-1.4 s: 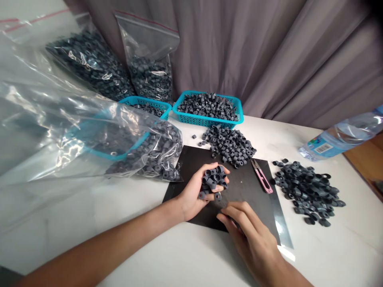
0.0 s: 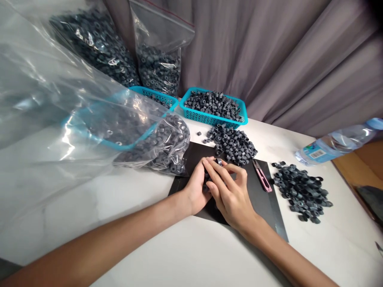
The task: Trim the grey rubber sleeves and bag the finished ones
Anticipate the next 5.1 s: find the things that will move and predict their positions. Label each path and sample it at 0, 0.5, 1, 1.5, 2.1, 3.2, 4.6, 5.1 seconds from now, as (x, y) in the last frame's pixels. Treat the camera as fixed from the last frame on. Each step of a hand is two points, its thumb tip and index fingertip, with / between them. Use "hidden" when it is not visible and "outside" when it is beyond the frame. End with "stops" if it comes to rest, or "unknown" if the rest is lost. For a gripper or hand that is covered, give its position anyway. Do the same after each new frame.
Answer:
handful of grey rubber sleeves: (208, 179) (206, 178) (207, 177) (207, 176) (206, 170) (206, 171) (216, 180) (214, 173)
left hand: (211, 160)/(219, 163) (207, 154)/(219, 162) (208, 152)/(219, 154) (209, 154)/(219, 158) (214, 152)/(214, 160) (217, 153)/(209, 169) (226, 162)/(219, 175) (225, 161)/(220, 169)
right hand: (210, 182)/(203, 162) (212, 181)/(205, 159) (207, 184)/(203, 159) (214, 181)/(204, 161) (205, 186)/(198, 177) (211, 192)/(205, 194) (221, 192)/(219, 191) (214, 181)/(217, 184)

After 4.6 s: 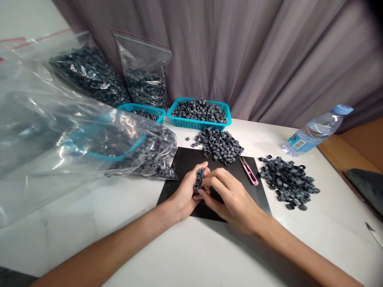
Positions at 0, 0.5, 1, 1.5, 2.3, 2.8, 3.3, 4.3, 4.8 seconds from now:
handful of grey rubber sleeves: (199, 180) (198, 174) (198, 176) (197, 176) (194, 176) (216, 162) (240, 146) (230, 170) (225, 182)
left hand: (208, 163)/(203, 176) (207, 162)/(204, 170) (206, 168)/(204, 174) (198, 162)/(203, 167) (196, 160)/(194, 169) (212, 156)/(212, 161) (254, 132)/(259, 144) (235, 181)/(240, 175) (236, 179)/(239, 174)
right hand: (203, 190)/(201, 189) (198, 181)/(199, 184) (194, 182)/(195, 162) (198, 175)/(190, 155) (207, 170)/(197, 167) (210, 153)/(201, 156) (249, 130)/(226, 126) (230, 161)/(213, 151) (233, 163)/(219, 152)

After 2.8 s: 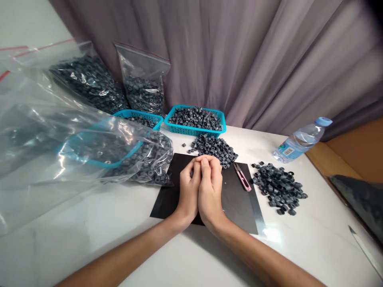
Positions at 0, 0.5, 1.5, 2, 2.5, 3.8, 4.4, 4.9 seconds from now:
handful of grey rubber sleeves: (211, 169) (233, 154) (225, 178) (220, 189) (221, 191) (213, 192) (210, 195) (209, 196)
left hand: (208, 164)/(208, 169) (246, 142)/(251, 153) (229, 188)/(234, 182) (230, 186)/(233, 181) (232, 189)/(238, 177) (194, 175)/(218, 169) (181, 176)/(202, 160) (180, 168)/(202, 161)
right hand: (206, 161)/(197, 163) (242, 140)/(221, 135) (225, 168)/(209, 158) (227, 170)/(214, 160) (232, 172)/(217, 161) (224, 175)/(214, 163) (225, 176)/(215, 161) (228, 175)/(214, 161)

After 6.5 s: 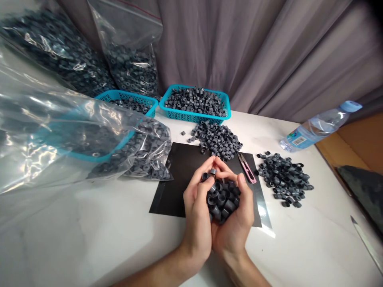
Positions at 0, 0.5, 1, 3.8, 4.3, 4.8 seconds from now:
handful of grey rubber sleeves: (221, 198) (220, 199) (218, 197) hidden (191, 195) (166, 184)
left hand: (211, 178)/(214, 161) (210, 178)/(213, 160) (201, 177)/(212, 161) (206, 184)/(206, 181) (192, 167)/(187, 180) (168, 156)/(153, 173)
right hand: (243, 177)/(220, 178) (239, 173)/(218, 164) (242, 174)/(222, 162) (215, 183)/(191, 165) (218, 161)/(193, 158) (182, 188)/(176, 187)

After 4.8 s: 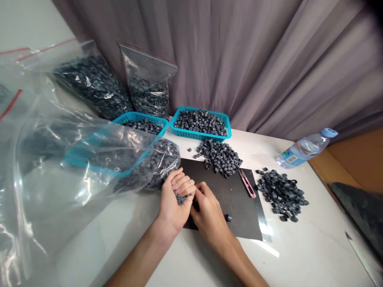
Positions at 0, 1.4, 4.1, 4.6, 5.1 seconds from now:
handful of grey rubber sleeves: (181, 195) hidden (176, 155) hidden hidden
large clear zip bag partly filled with grey sleeves: (99, 163) (93, 184) (143, 169) (134, 202) (135, 211)
right hand: (193, 199)/(188, 198) outside (198, 141)/(192, 136) (202, 186)/(199, 181) (213, 196)/(211, 188)

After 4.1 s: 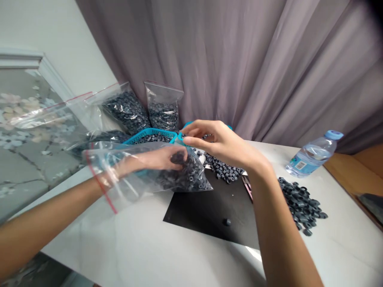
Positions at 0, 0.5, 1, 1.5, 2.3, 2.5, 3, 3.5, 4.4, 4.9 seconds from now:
large clear zip bag partly filled with grey sleeves: (153, 169) (145, 197) (148, 201) (156, 199) (158, 202) (157, 201) (160, 202) (161, 203) stops
left hand: (185, 164)/(187, 160) (187, 191)/(192, 161) (187, 199)/(196, 176) (185, 191)/(194, 173) unknown
right hand: (184, 140)/(183, 138) (200, 186)/(199, 183) (210, 197)/(211, 191) (216, 196)/(216, 185) (187, 243)/(179, 223) (188, 245)/(178, 224) (187, 243)/(183, 236) (188, 250)/(183, 243) (188, 254)/(184, 248) (187, 254)/(184, 247)

